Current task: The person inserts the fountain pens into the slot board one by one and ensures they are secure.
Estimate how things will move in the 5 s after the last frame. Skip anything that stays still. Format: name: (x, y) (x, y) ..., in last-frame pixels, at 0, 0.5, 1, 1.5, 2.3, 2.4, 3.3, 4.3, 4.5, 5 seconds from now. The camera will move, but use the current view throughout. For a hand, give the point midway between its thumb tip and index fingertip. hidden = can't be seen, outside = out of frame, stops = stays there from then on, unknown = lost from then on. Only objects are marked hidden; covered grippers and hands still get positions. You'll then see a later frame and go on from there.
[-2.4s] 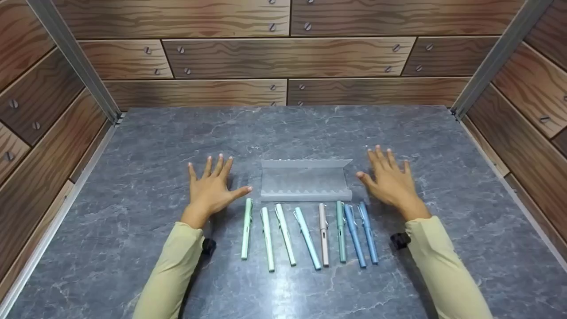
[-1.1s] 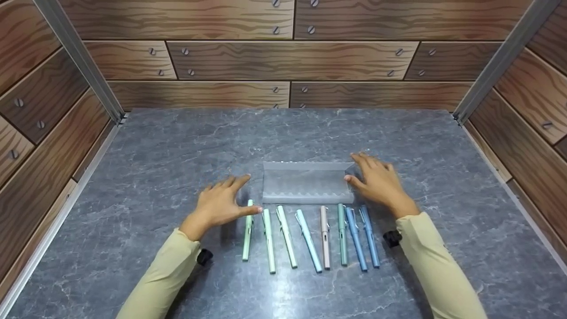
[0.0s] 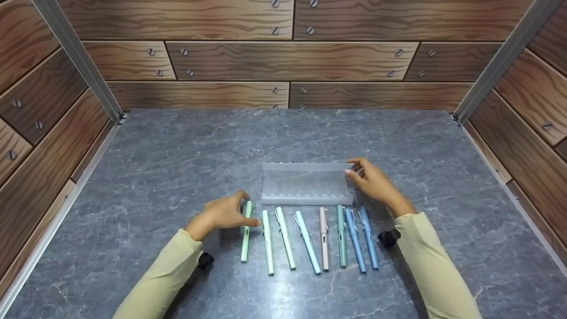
light green fountain pen: (246, 232) (247, 231) (246, 231) (245, 229) (254, 207) (255, 203) (263, 177) (264, 170) stops
left hand: (264, 214) (262, 216) (261, 216) (261, 213) (266, 189) (267, 186) (271, 162) (271, 158) (272, 159) (274, 162)

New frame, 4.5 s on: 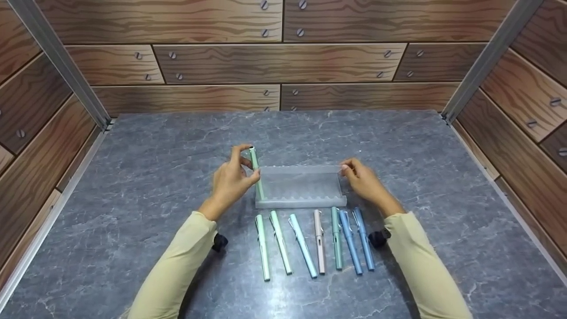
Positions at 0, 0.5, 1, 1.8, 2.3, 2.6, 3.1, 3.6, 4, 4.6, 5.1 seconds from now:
left hand: (264, 162) (267, 166) (268, 167) (270, 165) (271, 165) (272, 165) (272, 166) (268, 171) (267, 179) (271, 196) (270, 206)

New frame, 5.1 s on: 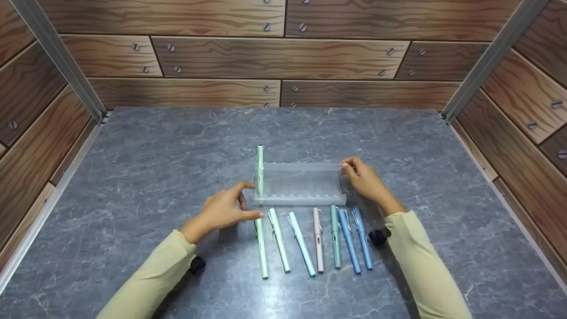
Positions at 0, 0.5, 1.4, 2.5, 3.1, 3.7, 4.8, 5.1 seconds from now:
light green fountain pen: (261, 245) (261, 245) (261, 245) (261, 245) (255, 240) (251, 237) (259, 234) (260, 224)
left hand: (269, 203) (270, 217) (268, 226) (267, 227) (263, 223) (262, 219) (267, 214) (267, 206)

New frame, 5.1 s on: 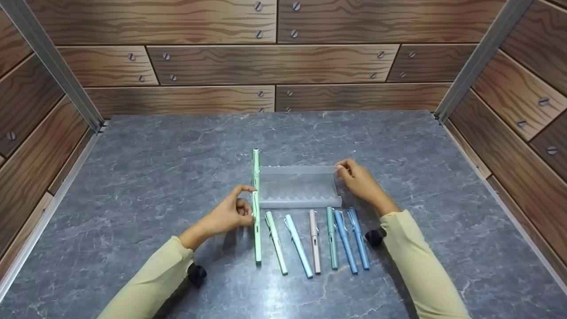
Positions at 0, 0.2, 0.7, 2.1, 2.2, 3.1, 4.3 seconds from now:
light green fountain pen: (257, 227) (259, 219) (260, 205) (261, 181) (261, 180) (263, 177) (264, 177)
left hand: (264, 209) (265, 202) (265, 190) (267, 170) (267, 169) stops

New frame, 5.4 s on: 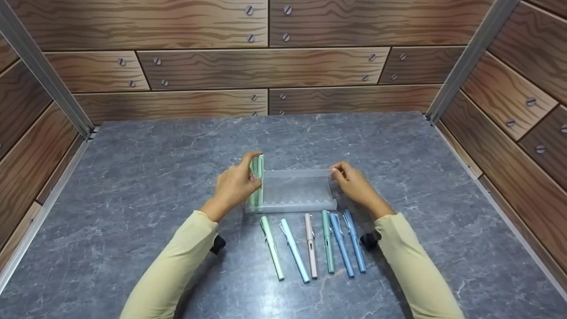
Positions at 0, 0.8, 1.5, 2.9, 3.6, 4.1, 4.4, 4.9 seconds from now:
left hand: (268, 170) (270, 174) (274, 192) (275, 231) (275, 232) (275, 231) stops

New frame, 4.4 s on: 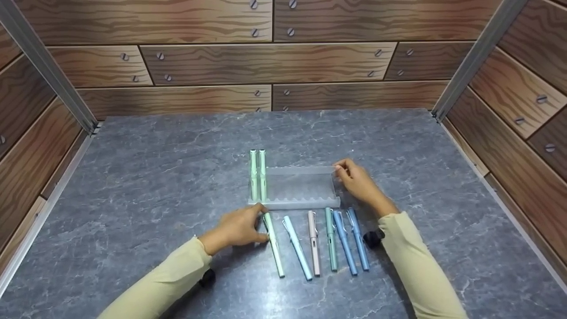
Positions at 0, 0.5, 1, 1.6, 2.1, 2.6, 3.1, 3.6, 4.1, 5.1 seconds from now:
light green fountain pen: (275, 245) (268, 243) (265, 240) (267, 241) (266, 240) (269, 235) (269, 214) (270, 201) (272, 189) (271, 180)
left hand: (278, 228) (275, 226) (273, 223) (275, 222) (276, 222) (276, 215) (275, 197) (275, 186) (278, 178) (278, 170)

